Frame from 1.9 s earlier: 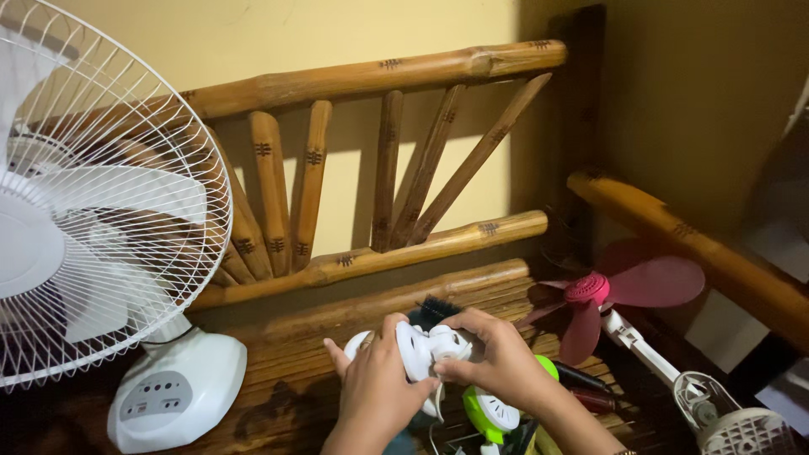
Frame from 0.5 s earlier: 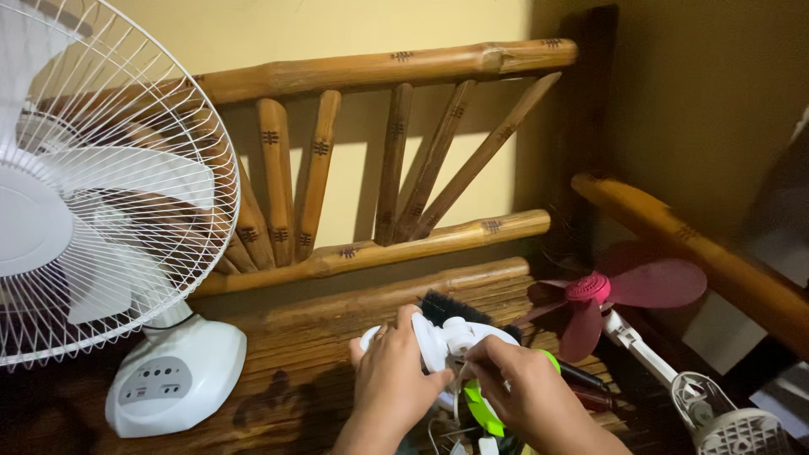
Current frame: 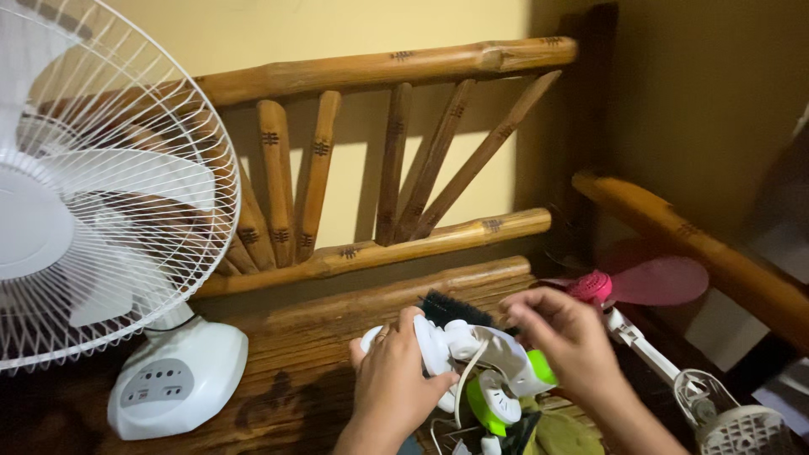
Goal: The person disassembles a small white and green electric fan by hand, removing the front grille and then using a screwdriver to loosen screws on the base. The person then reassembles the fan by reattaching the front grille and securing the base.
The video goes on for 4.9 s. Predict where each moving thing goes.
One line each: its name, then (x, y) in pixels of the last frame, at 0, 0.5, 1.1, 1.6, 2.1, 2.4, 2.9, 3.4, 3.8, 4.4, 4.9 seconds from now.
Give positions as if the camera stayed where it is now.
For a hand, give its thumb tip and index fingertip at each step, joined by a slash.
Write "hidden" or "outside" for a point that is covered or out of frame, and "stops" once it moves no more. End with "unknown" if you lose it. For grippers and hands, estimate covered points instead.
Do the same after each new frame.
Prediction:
small white and green clip fan: (461, 358) (452, 353) (476, 363) (467, 362) (463, 358) (455, 353) (448, 357) (440, 354) (439, 357) (421, 358) (419, 363)
small brass screw: hidden (558, 299) (493, 328) (482, 335) hidden hidden hidden hidden hidden hidden hidden
left hand: (454, 379)/(419, 310) (424, 346)/(389, 324) (484, 382)/(452, 310) (477, 382)/(445, 315) (472, 375)/(438, 316) (460, 367)/(422, 313) (447, 371)/(412, 315) (439, 373)/(409, 321) (443, 378)/(411, 323) (422, 359)/(379, 325) (414, 372)/(378, 335)
right hand: (516, 311)/(508, 306) (570, 289)/(562, 296) (499, 318)/(493, 317) (486, 328)/(478, 329) (478, 328)/(470, 332) (483, 343)/(463, 330) (464, 371)/(448, 338) (451, 369)/(439, 335) (448, 376)/(437, 339) (428, 362)/(417, 333) (430, 377)/(418, 343)

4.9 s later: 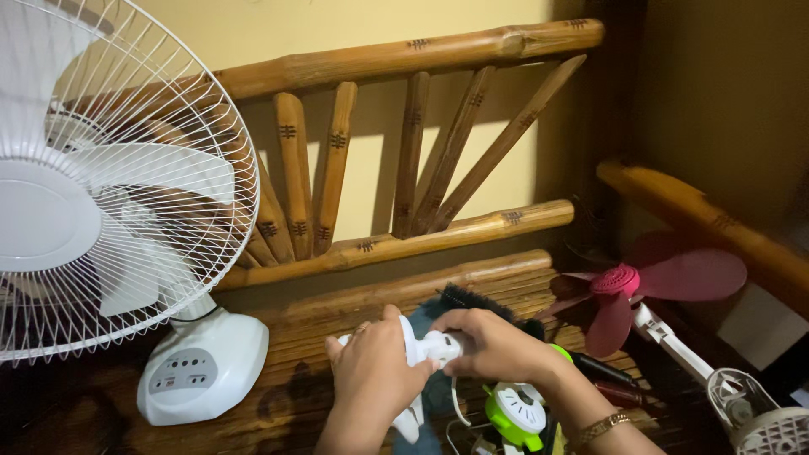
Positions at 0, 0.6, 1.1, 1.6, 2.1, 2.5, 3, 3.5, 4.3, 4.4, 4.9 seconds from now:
small white and green clip fan: (440, 360) (438, 372) (437, 407) (439, 389) (415, 363) (348, 313) (359, 308) (379, 328) (407, 291) (408, 290) (380, 280)
yellow and dark gray cloth: (572, 437) (572, 437) (572, 437) (572, 437) (572, 437) (572, 437) (572, 437) (501, 413) (626, 357) (609, 377) (623, 319)
left hand: (435, 369)/(398, 332) (430, 382)/(397, 295) (424, 409)/(407, 377) (437, 369)/(418, 339) (385, 328)/(376, 334) (278, 311)/(285, 322) (299, 310)/(308, 320) (324, 312)/(325, 317) (360, 282)/(361, 286) (358, 280)/(359, 285) (319, 284)/(324, 285)
right hand: (451, 374)/(438, 340) (445, 387)/(430, 351) (444, 409)/(423, 368) (430, 375)/(424, 320) (488, 393)/(491, 373) (525, 430)/(522, 415) outside (517, 429)/(513, 414) (644, 322)/(638, 300) (625, 367)/(612, 338) (676, 271)/(674, 259)

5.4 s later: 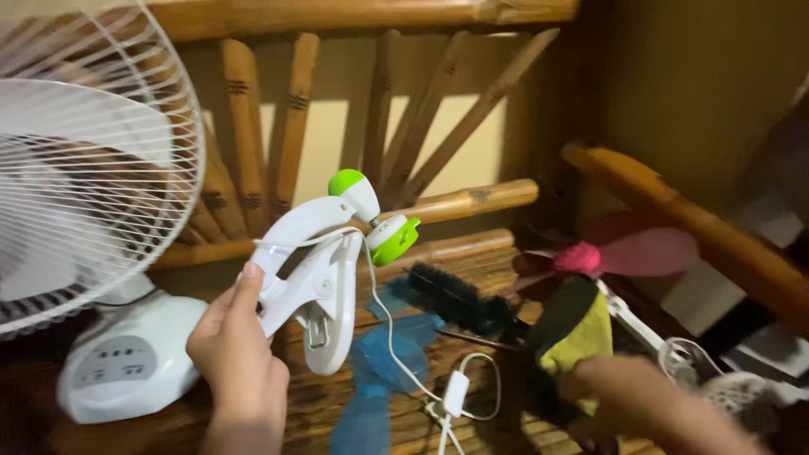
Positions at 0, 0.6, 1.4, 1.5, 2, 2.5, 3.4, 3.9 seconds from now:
small white and green clip fan: (329, 259) (310, 271) (349, 288) (355, 288) (421, 310) (443, 309) (434, 309) (413, 323)
yellow and dark gray cloth: (571, 344) (564, 369) stops
translucent blue fan blade: (386, 360) (374, 362) (380, 385) stops
left hand: (249, 269)/(257, 274) (235, 275)/(244, 273) (289, 279)/(289, 280) (293, 280)/(293, 282) (378, 289)/(373, 293) (402, 285)/(399, 291) (382, 288)/(382, 295) (381, 291)/(379, 295)
right hand: (589, 439)/(575, 434) (419, 432)/(408, 418) (418, 451)/(406, 443) (438, 444)/(425, 437) (479, 314)/(480, 302) (425, 301)/(428, 290) (401, 331)/(392, 305) (416, 339)/(393, 304)

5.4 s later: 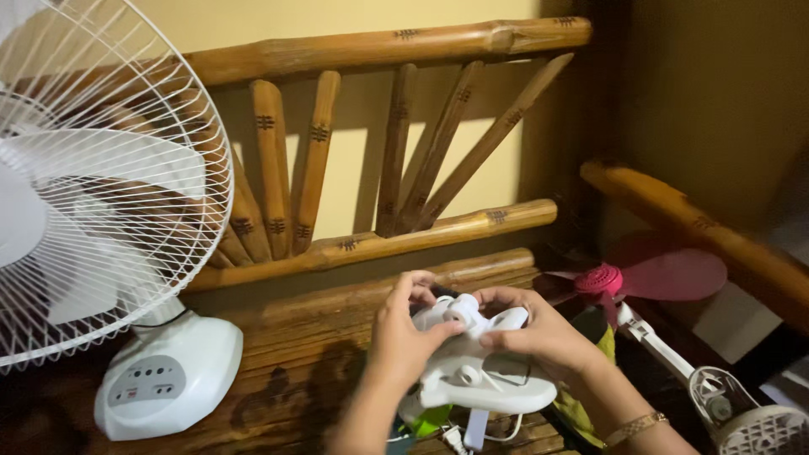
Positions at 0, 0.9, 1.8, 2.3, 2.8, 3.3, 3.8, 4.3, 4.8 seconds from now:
small white and green clip fan: (470, 360) (418, 353) (407, 356) (388, 374) (402, 371) (408, 367) (411, 369) (393, 364) (386, 348)
red-handled screwdriver: (517, 373) (517, 373) (552, 302) (529, 319) (523, 314) (528, 313) (530, 319) (522, 330) (527, 311)
left hand: (459, 326)/(432, 284) (388, 304)/(383, 295) (366, 315)/(367, 303) (356, 324)/(351, 311) (375, 318)/(370, 305) (380, 315)/(374, 301) (379, 316)/(379, 305) (379, 320)/(369, 309) (372, 287)/(357, 274)
right hand: (485, 340)/(470, 308) (511, 315)/(517, 305) (547, 318)/(549, 302) (575, 351)/(560, 282) (554, 333)/(554, 300) (574, 341)/(559, 296) (564, 342)/(557, 303) (599, 362)/(578, 321) (595, 353)/(573, 303)

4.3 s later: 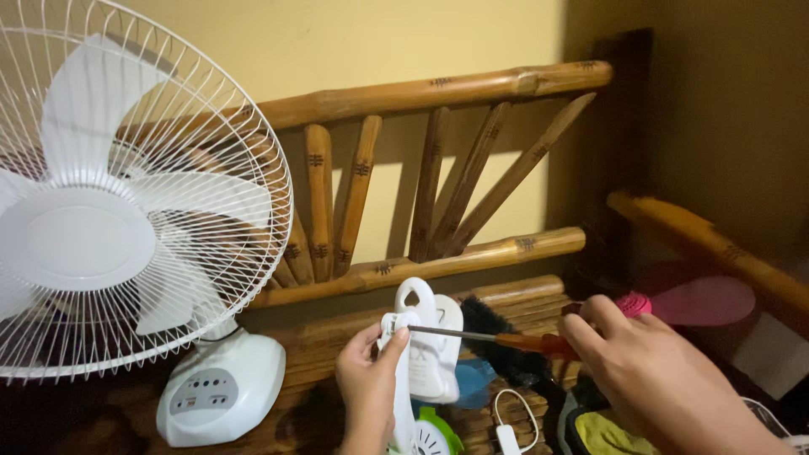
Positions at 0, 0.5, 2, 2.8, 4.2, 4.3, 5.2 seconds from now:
small white and green clip fan: (415, 373) (409, 357) (392, 373) (372, 379) (372, 371) (373, 370) (375, 362)
red-handled screwdriver: (531, 343) (533, 325) (518, 318) (502, 312) (508, 328) (510, 323) (515, 311)
left hand: (403, 333)/(392, 323) (397, 302)/(383, 291) (371, 323)/(363, 312) (355, 326)/(342, 316) (352, 319)/(340, 306) (352, 319)/(339, 306) (351, 311)/(338, 299)
right hand: (600, 371)/(580, 334) (594, 360)/(573, 316) (601, 317)/(606, 275) (566, 324)/(570, 288) (567, 363)/(566, 297) (566, 345)/(583, 303) (582, 331)/(577, 290)

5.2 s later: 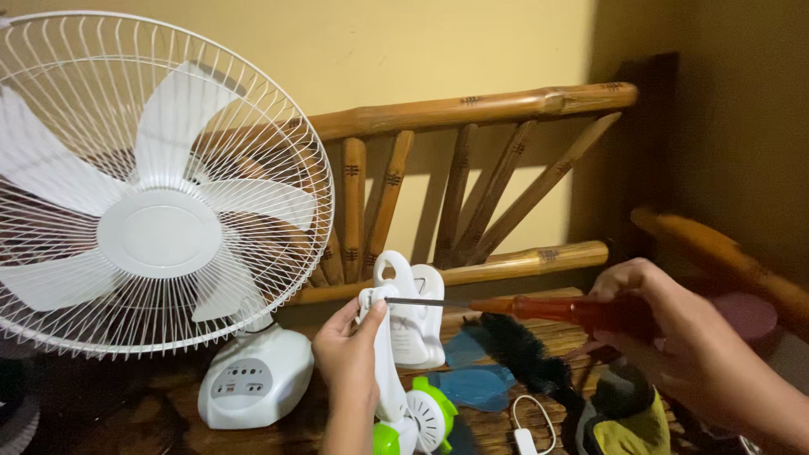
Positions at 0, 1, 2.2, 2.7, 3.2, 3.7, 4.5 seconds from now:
red-handled screwdriver: (531, 307) (523, 323) (507, 351) (530, 324) (530, 315) (533, 310) (521, 332)
left hand: (382, 306)/(369, 295) (381, 310)/(369, 297) (364, 310)/(355, 297) (387, 308)/(376, 293) (381, 307)/(368, 294) (380, 307)/(362, 291) (372, 310)/(362, 298)
right hand: (595, 330)/(591, 292) (596, 341)/(604, 315) (576, 373)/(576, 329) (603, 327)/(599, 310) (599, 346)/(592, 298) (612, 351)/(619, 306) (601, 354)/(610, 329)

